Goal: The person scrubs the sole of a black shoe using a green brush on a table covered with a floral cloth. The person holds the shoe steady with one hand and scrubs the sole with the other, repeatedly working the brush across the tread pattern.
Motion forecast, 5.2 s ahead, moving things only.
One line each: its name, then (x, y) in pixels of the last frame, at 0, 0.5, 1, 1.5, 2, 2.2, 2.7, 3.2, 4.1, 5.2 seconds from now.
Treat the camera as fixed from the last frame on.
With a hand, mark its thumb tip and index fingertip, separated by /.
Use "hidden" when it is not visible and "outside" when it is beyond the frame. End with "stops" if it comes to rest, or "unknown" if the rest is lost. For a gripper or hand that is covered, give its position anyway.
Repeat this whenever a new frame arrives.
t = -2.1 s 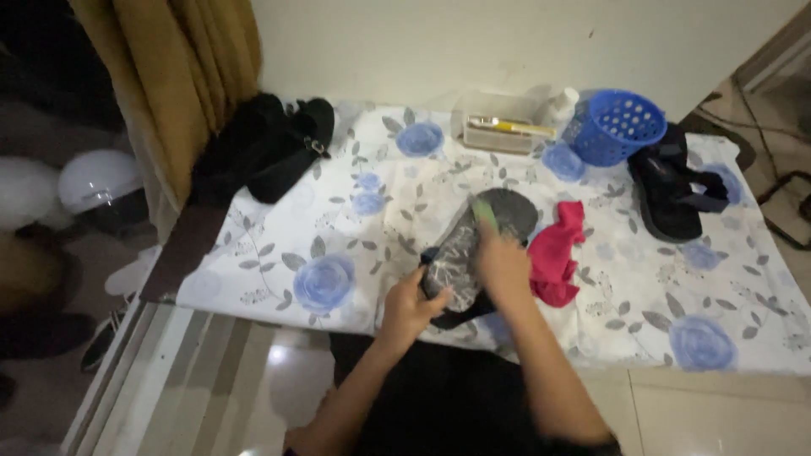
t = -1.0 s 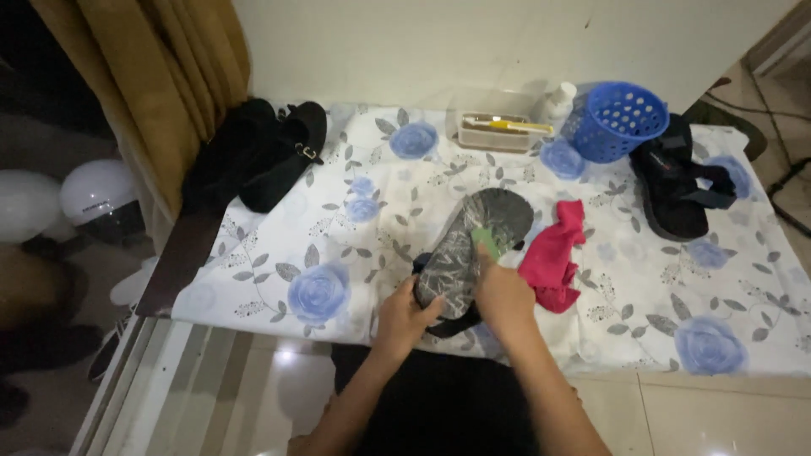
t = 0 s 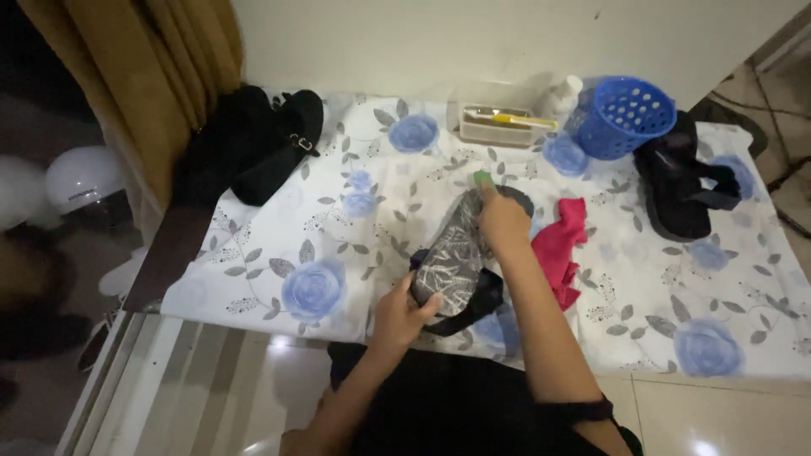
black sandal with grey treaded sole: (465, 251) (463, 252) (472, 243) (487, 247) (486, 246) (485, 245) (478, 245) (477, 244) (464, 247) (457, 248)
green scrub brush: (485, 186) (511, 191) (530, 183) (479, 117) (494, 103) (511, 114) (529, 166) (536, 219) (474, 234) (497, 192)
left hand: (441, 295)/(416, 270) (440, 293)/(412, 275) (469, 299)/(435, 251) (475, 294)/(455, 222) (475, 294)/(443, 241) (469, 300)/(442, 241) (473, 298)/(440, 241) (475, 297)/(436, 249) (471, 300)/(427, 257) (465, 305)/(422, 261)
right hand: (487, 205)/(482, 188) (517, 214)/(509, 198) (532, 197)/(534, 179) (490, 123)/(496, 118) (510, 113)/(499, 108) (517, 122)/(520, 127) (536, 185)/(536, 180) (539, 256)/(529, 228) (489, 277)/(496, 282) (512, 219)/(501, 201)

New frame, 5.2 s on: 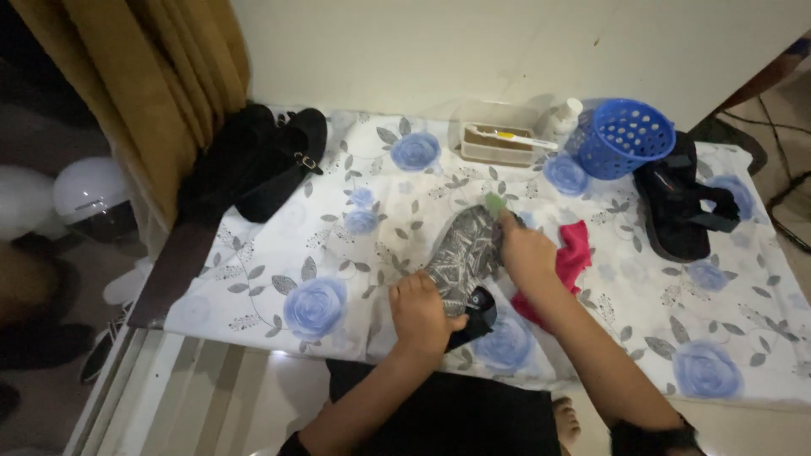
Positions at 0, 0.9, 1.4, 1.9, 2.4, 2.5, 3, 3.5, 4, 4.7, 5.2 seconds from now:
green scrub brush: (499, 209) (473, 201) (493, 218) (490, 238) (491, 205) (499, 211) (498, 247) (487, 264) (500, 242) (464, 280) (463, 273)
left hand: (465, 320)/(423, 276) (467, 322)/(420, 275) (465, 325)/(419, 276) (464, 322)/(421, 275) (465, 328)/(421, 277) (466, 325)/(422, 276) (466, 325)/(423, 275) (467, 317)/(424, 273) (471, 318)/(425, 276) (434, 281)/(424, 276) (428, 281)/(425, 280)
right hand: (513, 236)/(502, 218) (485, 229)/(476, 211) (501, 251)/(489, 229) (502, 279)/(491, 239) (498, 228)/(493, 208) (505, 247)/(497, 218) (501, 284)/(497, 251) (483, 312)/(486, 270) (506, 279)/(496, 250) (473, 316)/(465, 281) (474, 316)/(460, 280)

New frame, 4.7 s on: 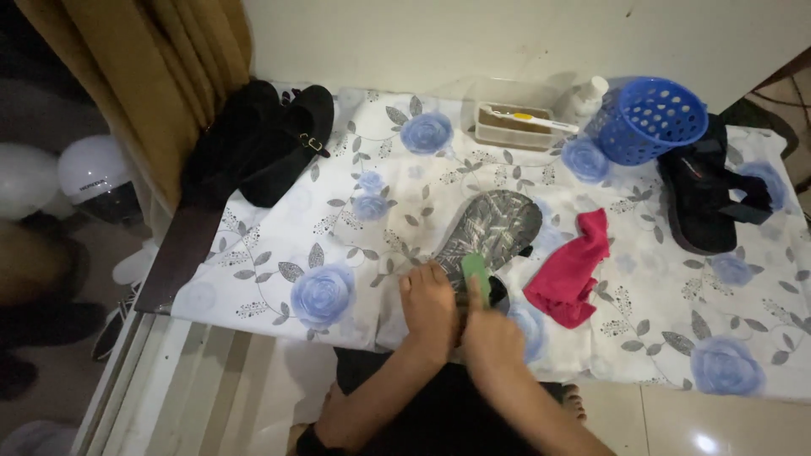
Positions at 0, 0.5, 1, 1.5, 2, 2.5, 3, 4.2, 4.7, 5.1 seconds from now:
green scrub brush: (475, 274) (473, 266) (474, 236) (519, 221) (518, 243) (509, 273) (512, 235) (514, 236) (567, 227) (514, 109)
left hand: (443, 274)/(433, 268) (438, 274)/(434, 272) (458, 280)/(442, 277) (479, 315)/(432, 266) (482, 309)/(435, 272) (483, 305)/(433, 269) (479, 306)/(434, 268) (476, 306)/(433, 268) (460, 309)/(428, 234) (479, 268)/(469, 208)
right hand: (483, 311)/(476, 274) (485, 311)/(471, 273) (475, 279)/(472, 238) (514, 260)/(515, 227) (526, 290)/(519, 267) (519, 318)/(511, 280) (513, 273)/(509, 243) (501, 274)/(502, 237) (571, 246)/(559, 233) (524, 121)/(521, 111)

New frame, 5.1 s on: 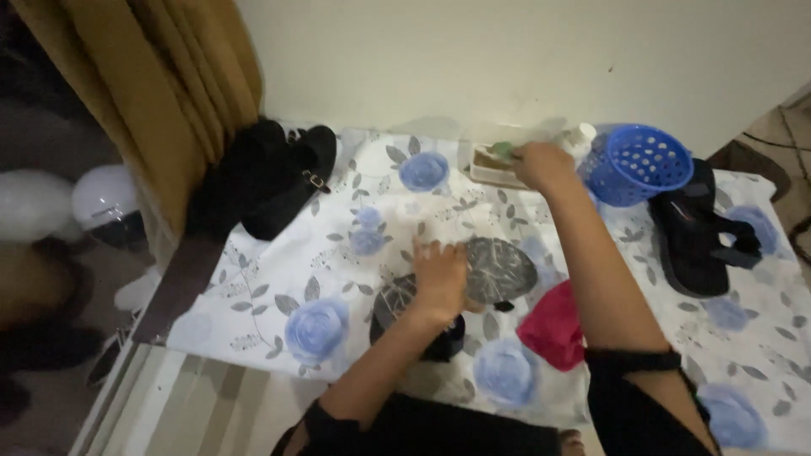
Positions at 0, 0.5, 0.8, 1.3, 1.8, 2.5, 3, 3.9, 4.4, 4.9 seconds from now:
green scrub brush: (506, 151) (510, 161) (520, 167) (544, 266) (508, 315) (522, 297) (512, 302) (505, 252) (494, 259) (498, 312)
left hand: (469, 304)/(461, 245) (477, 313)/(462, 248) (497, 314)/(474, 238) (496, 314)/(470, 248) (491, 310)/(470, 253) (492, 311)/(469, 253) (492, 310)/(471, 253) (482, 307)/(469, 250) (470, 267)/(470, 251) (488, 312)/(467, 251)
right hand: (516, 162)/(513, 153) (525, 170)/(522, 170) (532, 180)/(527, 181) (540, 297)/(544, 278) (507, 369)/(508, 327) (513, 344)/(518, 298) (507, 351)/(502, 304) (510, 290)/(499, 255) (499, 294)/(489, 262) (503, 364)/(498, 317)

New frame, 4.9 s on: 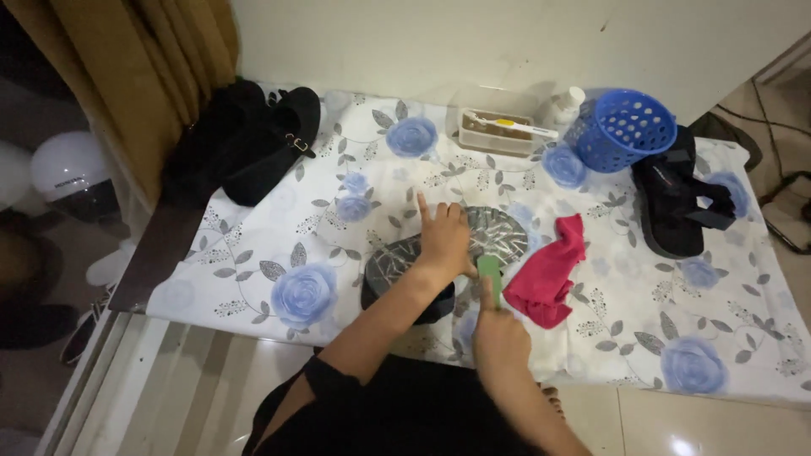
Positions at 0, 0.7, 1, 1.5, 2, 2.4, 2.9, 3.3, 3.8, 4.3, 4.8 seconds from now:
green scrub brush: (489, 274) (506, 234) (496, 209) (507, 238) (507, 272) (507, 261) (535, 233) (522, 223) (492, 210) (484, 212) (501, 218)
left hand: (479, 275)/(457, 215) (486, 272)/(459, 217) (450, 246)/(457, 220) (478, 227)/(460, 207) (485, 281)/(463, 214) (489, 272)/(462, 211) (481, 274)/(461, 213) stops
right hand: (493, 323)/(489, 278) (501, 276)/(490, 241) (498, 235)/(489, 216) (503, 282)/(499, 248) (507, 319)/(503, 279) (506, 305)/(504, 266) (531, 266)/(532, 234) (524, 258)/(517, 232) (506, 234)/(497, 221) (506, 231)/(500, 225) (527, 242)/(515, 230)

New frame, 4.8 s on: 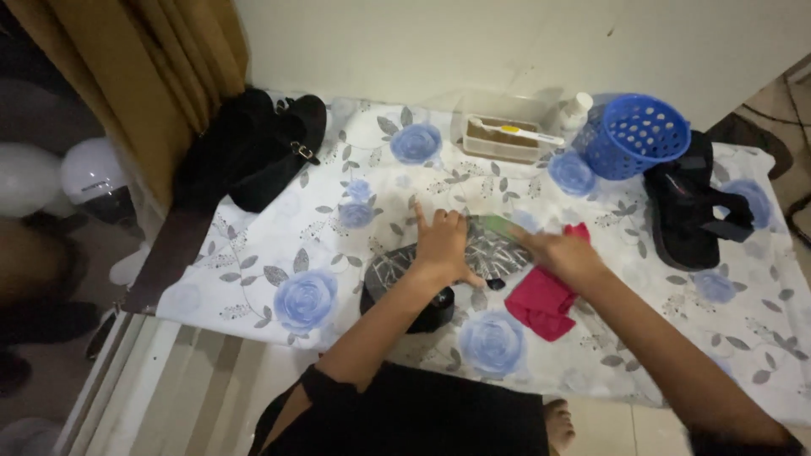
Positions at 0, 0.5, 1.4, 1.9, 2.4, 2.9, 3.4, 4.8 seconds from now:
green scrub brush: (502, 227) (477, 263) (502, 249) (510, 232) (468, 234) (494, 222) (455, 250) (510, 230)
left hand: (483, 288)/(461, 223) (473, 284)/(457, 222) (465, 259)/(449, 218) (474, 286)/(454, 223) (451, 244)/(452, 235) (442, 290)/(419, 261) (437, 282)/(415, 259) (445, 290)/(417, 262)
right hand: (528, 251)/(516, 239) (493, 309)/(476, 276) (490, 287)/(493, 254) (496, 263)/(498, 248) (467, 271)/(461, 259) (495, 253)/(495, 240) (461, 296)/(465, 295) (499, 263)/(499, 240)

